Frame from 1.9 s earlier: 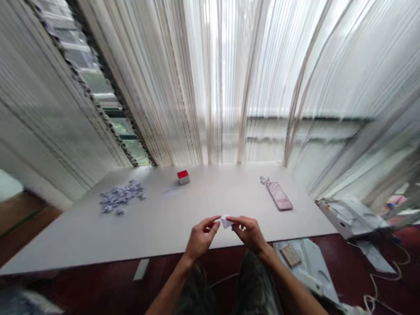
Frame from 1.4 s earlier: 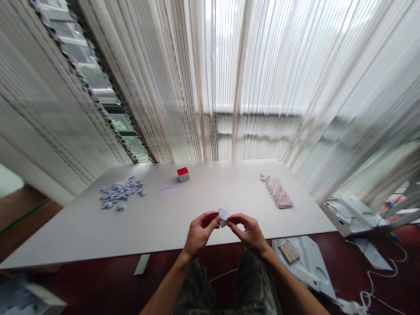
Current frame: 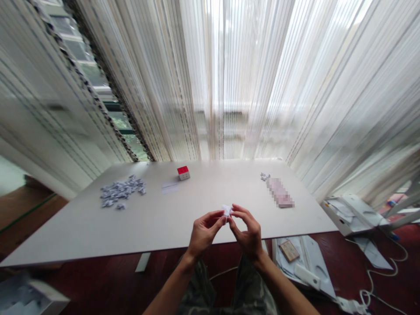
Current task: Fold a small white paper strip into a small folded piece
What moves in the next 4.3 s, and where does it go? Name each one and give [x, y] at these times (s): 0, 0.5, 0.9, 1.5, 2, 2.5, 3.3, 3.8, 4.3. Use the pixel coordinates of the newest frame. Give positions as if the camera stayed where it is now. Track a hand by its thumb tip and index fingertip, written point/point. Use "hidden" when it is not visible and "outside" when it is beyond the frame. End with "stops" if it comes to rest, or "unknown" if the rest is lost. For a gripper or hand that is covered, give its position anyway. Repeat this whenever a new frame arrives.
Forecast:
small white folded paper: [227, 212] [228, 215] [229, 219] [227, 222] [229, 224] [227, 226] [227, 222] [228, 221] [228, 226]
left hand: [225, 220]/[225, 212] [224, 221]/[227, 214] [225, 225]/[230, 220] [226, 228]/[230, 221] [227, 226]/[230, 223] [226, 224]/[228, 222] [226, 222]/[227, 221] stops
right hand: [233, 221]/[230, 215] [234, 223]/[228, 218] [234, 224]/[230, 219] [232, 220]/[230, 223] [232, 219]/[233, 223] [231, 222]/[229, 227] [230, 225]/[228, 222] stops

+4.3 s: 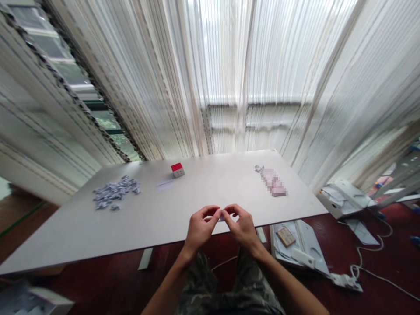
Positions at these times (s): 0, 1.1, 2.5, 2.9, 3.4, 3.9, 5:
left hand: [221, 212]/[221, 210] [219, 215]/[219, 210] [221, 217]/[224, 219] [221, 216]/[224, 218] [223, 214]/[227, 218] [220, 218]/[223, 216] [220, 220]/[225, 220]
right hand: [225, 213]/[223, 213] [222, 218]/[220, 223] [226, 222]/[222, 223] [223, 219]/[221, 222] [223, 217]/[226, 222] [223, 218]/[222, 224] [224, 220]/[223, 225]

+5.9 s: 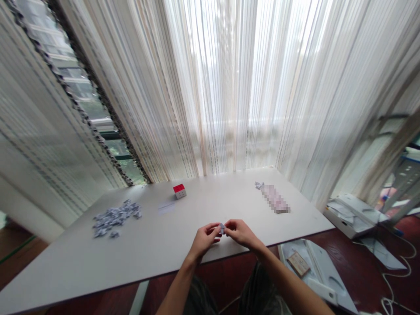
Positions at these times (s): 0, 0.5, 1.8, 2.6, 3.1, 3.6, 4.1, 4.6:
right hand: [222, 230]/[222, 232] [224, 223]/[223, 228] [227, 227]/[225, 222] [226, 229]/[224, 229] [227, 228]/[224, 225] [227, 229]/[222, 228] stops

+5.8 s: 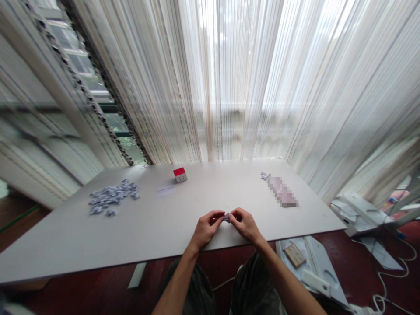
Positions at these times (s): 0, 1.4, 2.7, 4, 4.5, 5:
right hand: [230, 216]/[229, 219] [226, 219]/[227, 222] [226, 220]/[226, 221] [228, 217]/[226, 219] [230, 215]/[228, 212] [231, 217]/[227, 210]

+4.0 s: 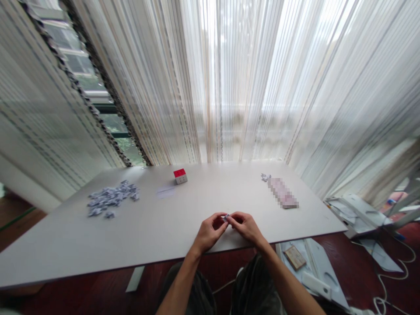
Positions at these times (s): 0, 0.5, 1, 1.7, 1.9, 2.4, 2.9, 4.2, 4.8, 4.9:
left hand: [228, 224]/[228, 216] [228, 218]/[228, 215] [229, 217]/[230, 216] [227, 217]/[228, 216] [226, 216]/[228, 215] [226, 218]/[229, 217] [223, 216]/[226, 218] [225, 222]/[228, 219] stops
right hand: [229, 219]/[227, 221] [231, 217]/[229, 214] [232, 219]/[228, 212] [231, 219]/[227, 218] [231, 220]/[227, 218] [230, 222]/[227, 219] [230, 225]/[223, 220] [229, 217]/[226, 219] stops

